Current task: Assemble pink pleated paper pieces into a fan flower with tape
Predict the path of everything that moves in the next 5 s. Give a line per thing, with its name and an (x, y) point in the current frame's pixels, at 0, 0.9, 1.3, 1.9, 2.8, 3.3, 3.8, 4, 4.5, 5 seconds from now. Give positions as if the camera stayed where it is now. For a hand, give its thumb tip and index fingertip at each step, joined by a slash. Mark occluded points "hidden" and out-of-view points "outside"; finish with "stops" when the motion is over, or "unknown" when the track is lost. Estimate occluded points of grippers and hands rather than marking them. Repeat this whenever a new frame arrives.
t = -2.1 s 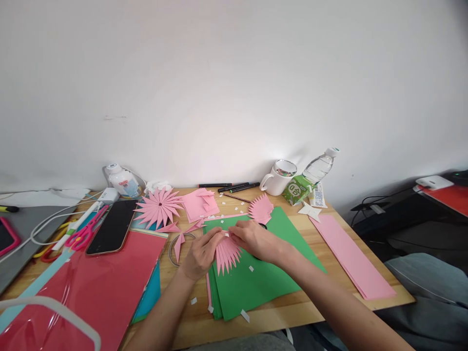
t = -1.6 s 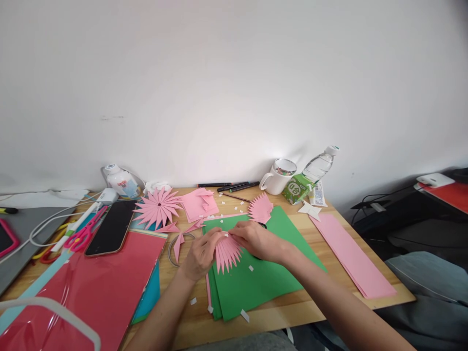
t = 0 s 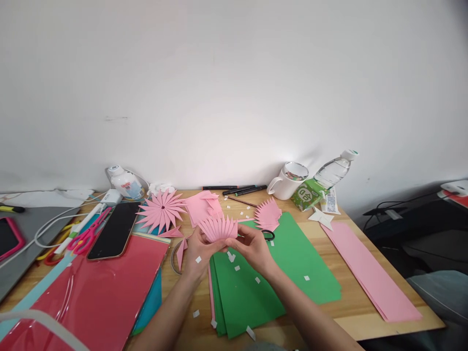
pink pleated paper fan: (219, 229) (223, 226) (220, 227) (217, 228) (219, 227) (216, 229) (233, 260) (227, 243) (210, 224) (217, 229)
right hand: (226, 241)/(224, 235) (224, 239)/(224, 231) (227, 239)/(225, 229) (228, 246)/(227, 223) (226, 243)/(230, 230) (231, 241)/(239, 238) (238, 226)/(236, 232) (244, 223)/(244, 233) (242, 225)/(240, 233) (234, 232)/(241, 229)

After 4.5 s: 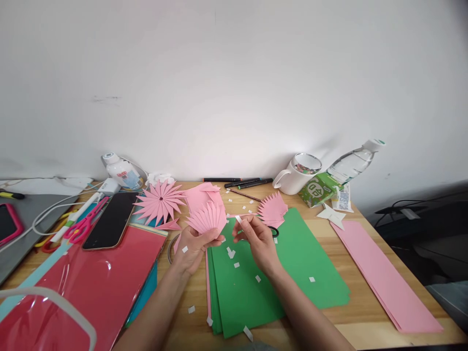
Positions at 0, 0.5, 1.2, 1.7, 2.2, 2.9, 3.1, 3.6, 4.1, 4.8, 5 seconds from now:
pink pleated paper fan: (208, 218) (215, 225) (213, 225) (217, 229) stops
small white tape piece: (238, 218) (240, 215) (230, 239) (228, 244) (227, 244) (227, 246) stops
left hand: (221, 230)/(216, 227) (229, 237)/(226, 231) (225, 241)/(218, 231) (229, 247)/(221, 235) (227, 247)/(219, 236) stops
right hand: (243, 221)/(239, 229) (233, 229)/(241, 225) (236, 235)/(237, 241) (234, 239)/(234, 244) (233, 241)/(233, 246) (232, 242)/(232, 247) (232, 242)/(232, 248) (233, 241)/(233, 248) (232, 243)/(235, 249) stops

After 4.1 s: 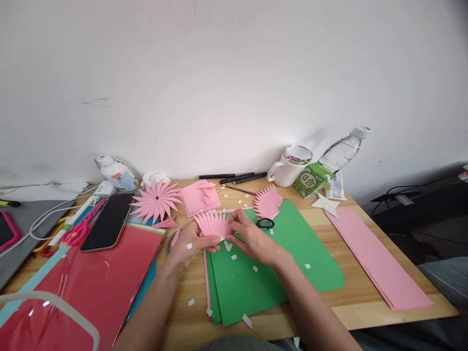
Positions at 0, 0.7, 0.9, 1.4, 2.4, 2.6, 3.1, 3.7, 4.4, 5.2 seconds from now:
pink pleated paper fan: (212, 223) (212, 224) (212, 224) (212, 224) (211, 218) (210, 217) (212, 218) (209, 218) (172, 207) (180, 210)
thin roll of white tape: (176, 246) (176, 246) (176, 246) (176, 246) (176, 246) (176, 246) (176, 246) (176, 246) (192, 245) (209, 228)
left hand: (225, 241)/(216, 230) (223, 242)/(216, 229) (224, 243)/(216, 230) (227, 242)/(220, 225) (227, 233)/(221, 226) (226, 233)/(220, 225) (226, 234)/(222, 226) (223, 232)/(218, 225) (184, 210)/(180, 214) (201, 216)/(195, 232)
right hand: (227, 236)/(230, 241) (227, 239)/(229, 244) (227, 238)/(229, 243) (227, 237)/(228, 242) (222, 227)/(227, 223) (222, 226)/(227, 222) (222, 229)/(231, 223) (222, 227)/(224, 222) (201, 251)/(198, 252) (222, 223)/(219, 224)

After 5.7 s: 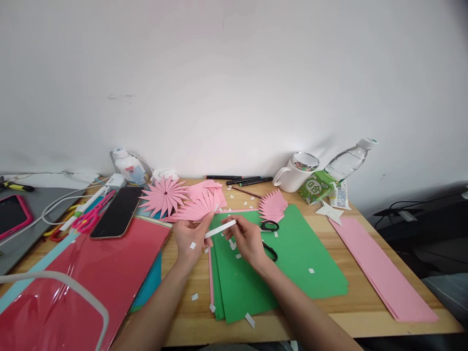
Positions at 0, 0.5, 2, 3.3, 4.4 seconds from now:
pink pleated paper fan: (197, 207) (196, 205) (187, 215) (188, 209) (186, 209)
thin roll of white tape: (220, 229) (225, 224) (211, 231) (211, 228) (208, 230)
black-handled scissors: (265, 235) (265, 235) (265, 235) (239, 241) (231, 250)
left hand: (215, 213)/(210, 235) (215, 213)/(211, 222) (196, 211)/(185, 210) (197, 208)/(192, 212) (198, 208)/(193, 213)
right hand: (229, 222)/(223, 224) (224, 223)/(222, 230) (250, 222)/(239, 218) (227, 247)/(231, 227) (227, 254)/(225, 233)

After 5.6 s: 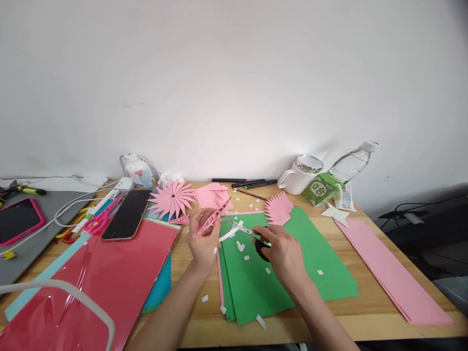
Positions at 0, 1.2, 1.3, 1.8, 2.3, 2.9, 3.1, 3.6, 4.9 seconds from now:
pink pleated paper fan: (214, 215) (215, 206) (216, 205) (251, 255) (265, 281) (270, 285) (270, 285) (271, 288) (273, 290)
thin roll of white tape: (228, 232) (218, 242) stops
black-handled scissors: (257, 241) (263, 242) (286, 253) stops
small white tape piece: (240, 224) hidden hidden hidden (278, 253) (278, 256) stops
right hand: (263, 240)/(252, 234) (259, 236)/(259, 238) (259, 236)/(258, 239) (265, 230)/(268, 236) (279, 257)/(276, 252) (280, 264)/(281, 254) (283, 270)/(281, 256) (286, 275)/(279, 256) (299, 273)/(280, 257)

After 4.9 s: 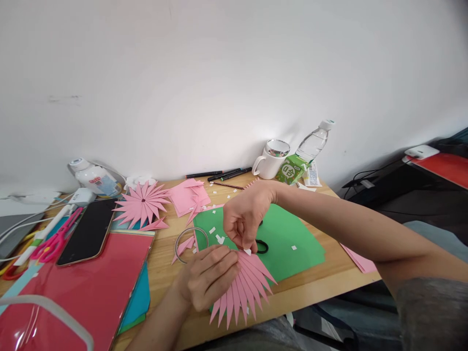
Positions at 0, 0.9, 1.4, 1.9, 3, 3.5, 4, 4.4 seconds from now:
pink pleated paper fan: (243, 285) (244, 285) (226, 271) (189, 220) (196, 217) stops
small white tape piece: (248, 252) (235, 242) (229, 238) (210, 216) (213, 217) (213, 219) (213, 220) (213, 225)
left hand: (229, 274)/(238, 269) (229, 274)/(238, 269) (216, 259)/(225, 252) (208, 221)/(204, 215) (212, 220)/(205, 211) (212, 222)/(207, 214) (214, 223)/(209, 216) (214, 227)/(206, 223)
right hand: (263, 265)/(249, 250) (257, 270)/(242, 251) (222, 227)/(226, 226) (211, 227)/(211, 221) (218, 217)/(214, 219) (218, 218)/(216, 220) (219, 217)/(214, 216) (218, 219)/(215, 221)

